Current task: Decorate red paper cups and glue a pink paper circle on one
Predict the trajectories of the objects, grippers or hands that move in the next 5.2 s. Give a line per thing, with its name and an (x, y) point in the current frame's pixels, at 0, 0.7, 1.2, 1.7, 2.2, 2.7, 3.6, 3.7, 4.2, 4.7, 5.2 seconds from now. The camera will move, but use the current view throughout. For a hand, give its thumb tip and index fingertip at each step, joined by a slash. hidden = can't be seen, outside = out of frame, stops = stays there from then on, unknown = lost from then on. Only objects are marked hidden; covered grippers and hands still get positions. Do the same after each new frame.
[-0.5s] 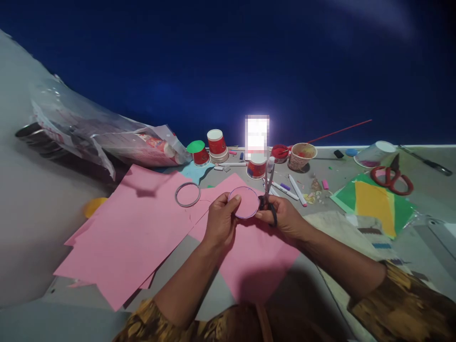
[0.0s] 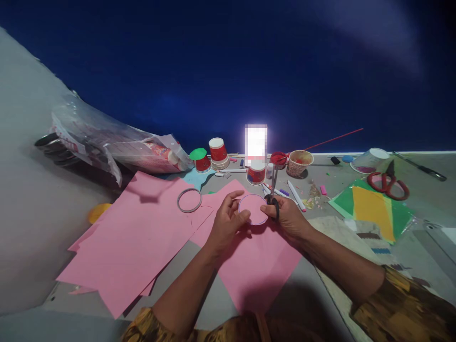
black-handled scissors: (272, 196) (275, 191) (270, 198) (268, 200) (267, 200) (266, 201) (263, 209) (263, 209) (264, 206) (263, 207) (270, 195)
left hand: (253, 211)/(246, 195) (250, 210)/(248, 213) (256, 212)/(242, 199) (257, 211)/(247, 204) (257, 211)/(246, 203) (261, 216)/(247, 203) (255, 223)/(246, 205) (253, 224)/(246, 206) (254, 223)/(244, 204) (257, 222)/(246, 205) (258, 224)/(249, 202)
right hand: (257, 208)/(264, 207) (259, 205)/(262, 200) (255, 211)/(263, 208) (253, 214)/(262, 211) (254, 214)/(262, 212) (254, 215)/(265, 214) (255, 222)/(265, 219) (255, 222)/(266, 220) (257, 219)/(266, 217) (254, 222)/(262, 218) (256, 209)/(262, 202)

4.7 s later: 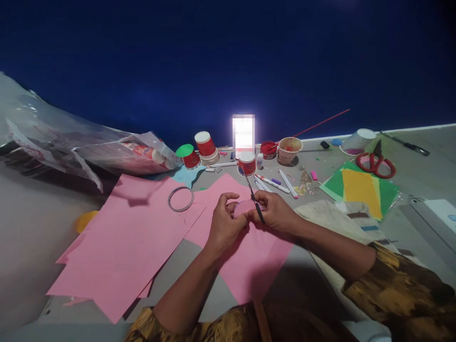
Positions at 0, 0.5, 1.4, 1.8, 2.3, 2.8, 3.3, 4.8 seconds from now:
pink paper circle: (244, 208) (243, 205) (244, 207) (218, 192) stops
black-handled scissors: (254, 199) (261, 186) (261, 189) (252, 199) (244, 217) stops
left hand: (250, 215)/(238, 198) (250, 217)/(240, 195) (242, 205)/(237, 215) (215, 194)/(210, 207) (216, 192)/(215, 200) (218, 191)/(216, 201) stops
right hand: (246, 215)/(254, 210) (248, 201)/(254, 194) (249, 208)/(251, 195) (243, 210)/(252, 216) (238, 234)/(255, 231) (239, 231)/(254, 231) (238, 232)/(254, 231) (242, 236)/(254, 236)

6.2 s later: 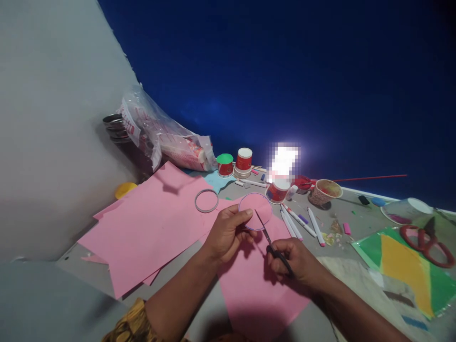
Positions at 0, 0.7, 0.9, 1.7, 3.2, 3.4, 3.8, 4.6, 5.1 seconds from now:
pink paper circle: (255, 212) (257, 213) (256, 213) (256, 213) (271, 228) (273, 229) (265, 219) (268, 224) (270, 234)
black-handled scissors: (271, 245) (271, 246) (270, 246) (271, 244) (287, 254) (284, 260) (275, 246) stops
left hand: (258, 211)/(252, 216) (260, 213)/(254, 218) (261, 213)/(254, 217) (260, 212)/(255, 217) (282, 230)/(274, 231) (276, 229)/(270, 229) (264, 219)/(253, 229) (277, 229)/(268, 227) (273, 238)/(278, 227)
right hand: (267, 270)/(272, 272) (264, 271)/(272, 270) (267, 271)/(272, 270) (263, 272)/(273, 271) (278, 247)/(274, 249) (271, 249)/(273, 254) (285, 222)/(281, 231) (278, 230)/(281, 236) (277, 237)/(281, 242)

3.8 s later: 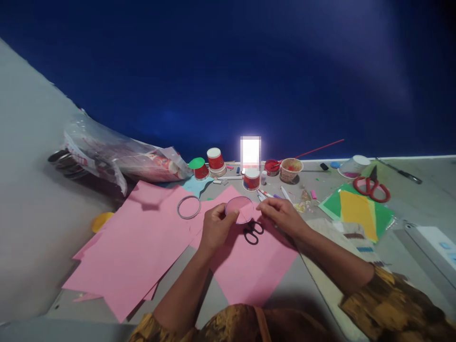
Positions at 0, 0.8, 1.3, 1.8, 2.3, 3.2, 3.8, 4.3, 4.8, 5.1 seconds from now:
pink paper circle: (240, 210) (243, 214) (249, 221) (252, 226) (253, 228) (253, 225) (247, 218) (243, 215) (238, 212) (241, 217)
small white glue bottle: (264, 178) (264, 178) (264, 178) (264, 178) (264, 178) (264, 178) (264, 178) (265, 177) (260, 210) (255, 214)
left hand: (239, 210)/(232, 222) (251, 215)/(245, 216) (251, 224)/(253, 213) (257, 221)/(254, 220) (253, 222)/(249, 225) (255, 219)/(250, 223) (246, 211)/(242, 216) (243, 211)/(237, 214) (240, 211)/(233, 212) (244, 214)/(236, 209)
right hand: (257, 207)/(257, 215) (251, 216)/(257, 219) (257, 221)/(261, 224) (254, 219)/(260, 225) (254, 222)/(259, 227) (256, 218)/(259, 220) (272, 188)/(276, 194) (265, 179)/(268, 182) (256, 215)/(256, 216) (252, 217)/(255, 215)

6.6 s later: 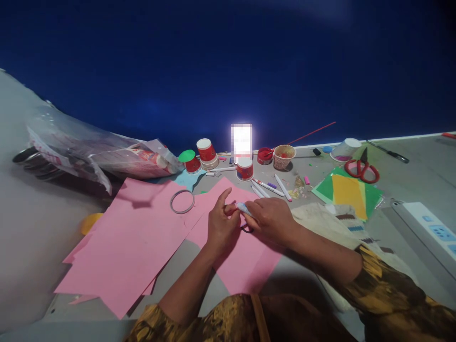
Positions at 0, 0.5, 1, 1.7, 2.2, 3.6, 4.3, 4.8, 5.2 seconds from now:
pink paper circle: (237, 214) (244, 224) (233, 248) (252, 262) (209, 241) (241, 210) (243, 214) stops
small white glue bottle: (246, 209) (253, 196) (254, 195) (278, 206) (247, 215) (258, 204) (247, 204) (242, 199) (247, 199)
pink paper sheet: (239, 239) (239, 239) (239, 239) (238, 240) (212, 243) (205, 243) stops
left hand: (239, 213)/(231, 189) (244, 219)/(231, 190) (235, 246)/(239, 216) (252, 259)/(255, 237) (210, 237)/(207, 224) (238, 215)/(241, 218) (236, 222)/(244, 215) stops
right hand: (245, 212)/(249, 212) (250, 200)/(253, 199) (250, 195)/(250, 198) (274, 202)/(273, 210) (246, 211)/(243, 221) (252, 207)/(251, 204) (244, 208)/(242, 204) (238, 204)/(238, 203) (243, 202)/(243, 202)

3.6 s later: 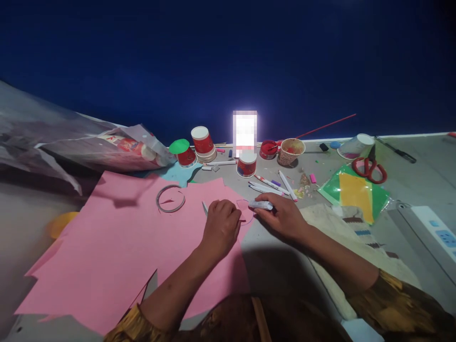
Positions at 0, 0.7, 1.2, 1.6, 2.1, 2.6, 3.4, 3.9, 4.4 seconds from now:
small white glue bottle: (261, 205) (249, 204) (244, 199) (250, 200) (255, 195) (252, 198) (257, 180) (260, 196) (255, 200)
left hand: (238, 216)/(241, 219) (236, 223)/(245, 215) (237, 221)/(244, 214) (238, 222)/(245, 215) (238, 222)/(245, 216) (237, 221)/(245, 215) (238, 219)/(244, 216) (235, 210)/(227, 200) (246, 216)/(233, 217)
right hand: (255, 209)/(254, 204) (245, 208)/(243, 203) (238, 204)/(238, 202) (245, 203)/(245, 202) (249, 199)/(249, 195) (247, 202)/(246, 199) (259, 182)/(255, 177) (261, 200)/(260, 194) (258, 204)/(257, 210)

